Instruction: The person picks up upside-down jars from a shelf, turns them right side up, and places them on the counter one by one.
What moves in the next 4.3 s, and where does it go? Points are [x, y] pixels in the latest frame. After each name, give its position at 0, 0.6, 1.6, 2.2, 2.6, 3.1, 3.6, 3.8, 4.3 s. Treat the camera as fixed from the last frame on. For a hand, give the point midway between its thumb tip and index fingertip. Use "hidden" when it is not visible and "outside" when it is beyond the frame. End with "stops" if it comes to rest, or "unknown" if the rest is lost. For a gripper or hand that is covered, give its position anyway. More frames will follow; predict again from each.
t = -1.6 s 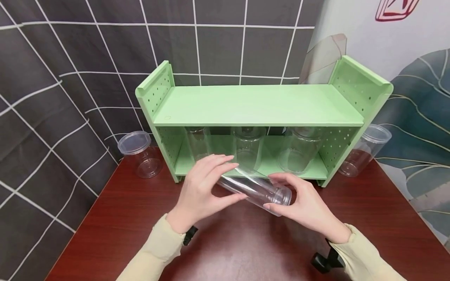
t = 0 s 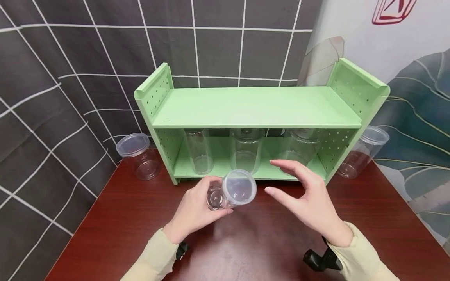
slim clear plastic jar: [230, 193] [201, 183] [149, 179] [133, 178] [130, 179] stops
left hand: [229, 197] [203, 189] [151, 184] [136, 185] [132, 185] [130, 182] [117, 170] [112, 167] [111, 162]
right hand: [274, 177] [344, 141] [369, 115] stops

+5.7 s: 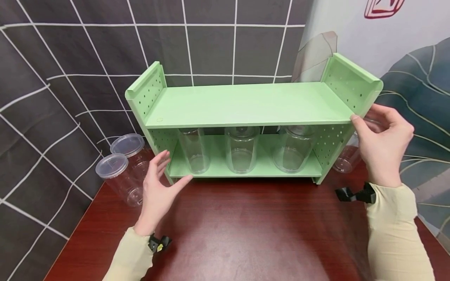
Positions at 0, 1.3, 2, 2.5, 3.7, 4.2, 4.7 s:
slim clear plastic jar: [195, 150] [194, 150] [187, 155] [188, 161] [245, 195] [247, 199] [259, 192]
left hand: [181, 164] [198, 154] [191, 163] [192, 171] [241, 198] [248, 200] [200, 162]
right hand: [365, 109] [364, 110] [365, 110] [365, 110] [256, 193] [257, 198] [270, 193]

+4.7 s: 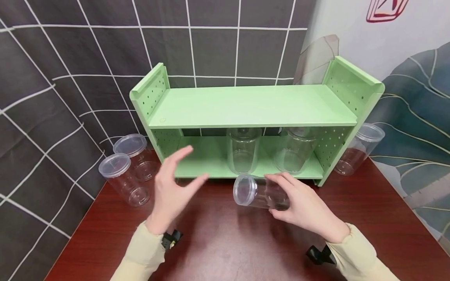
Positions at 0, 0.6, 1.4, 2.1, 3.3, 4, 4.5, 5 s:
slim clear plastic jar: [260, 193] [280, 187] [315, 183] [328, 186] stops
left hand: [202, 162] [153, 123] [148, 116] stops
right hand: [272, 194] [289, 192] [320, 187] [334, 189] [283, 164] [252, 159] stops

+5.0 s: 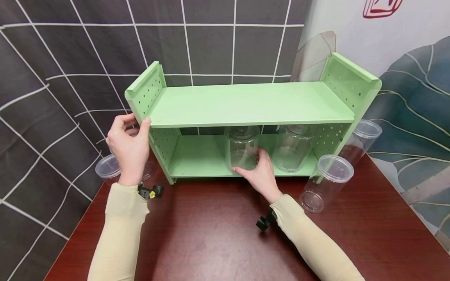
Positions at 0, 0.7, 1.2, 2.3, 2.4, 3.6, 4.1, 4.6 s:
wide clear plastic jar: [243, 149] [248, 157] [251, 163] [240, 183] [242, 188] [247, 184] [246, 183] [252, 186]
left hand: [143, 115] [143, 115] [140, 113] [235, 183] [241, 190] [241, 187] [242, 190] [249, 194]
right hand: [247, 158] [253, 170] [257, 178] [255, 183] [254, 183] [259, 170] [332, 138] [385, 117]

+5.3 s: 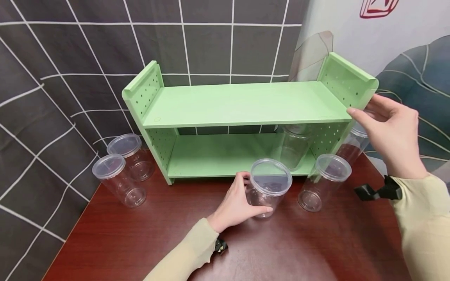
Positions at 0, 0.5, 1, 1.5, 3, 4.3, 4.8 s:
large clear plastic jar: [291, 147] [291, 147] [291, 147] [291, 147] [277, 143] [235, 152] [219, 155]
left hand: [265, 193] [271, 191] [271, 191] [273, 161] [275, 133] [231, 138] [216, 142]

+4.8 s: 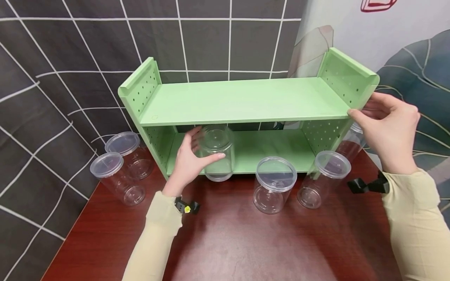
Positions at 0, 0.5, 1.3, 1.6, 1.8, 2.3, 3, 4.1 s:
large clear plastic jar: [217, 153] [210, 157] [201, 163] [201, 164] [204, 166] [211, 172] [229, 184] [232, 176]
left hand: [214, 140] [209, 150] [196, 162] [192, 166] [192, 168] [194, 175] [205, 185] [171, 160]
right hand: [361, 102] [361, 101] [362, 102] [374, 104] [374, 108] [304, 146] [257, 185] [261, 172]

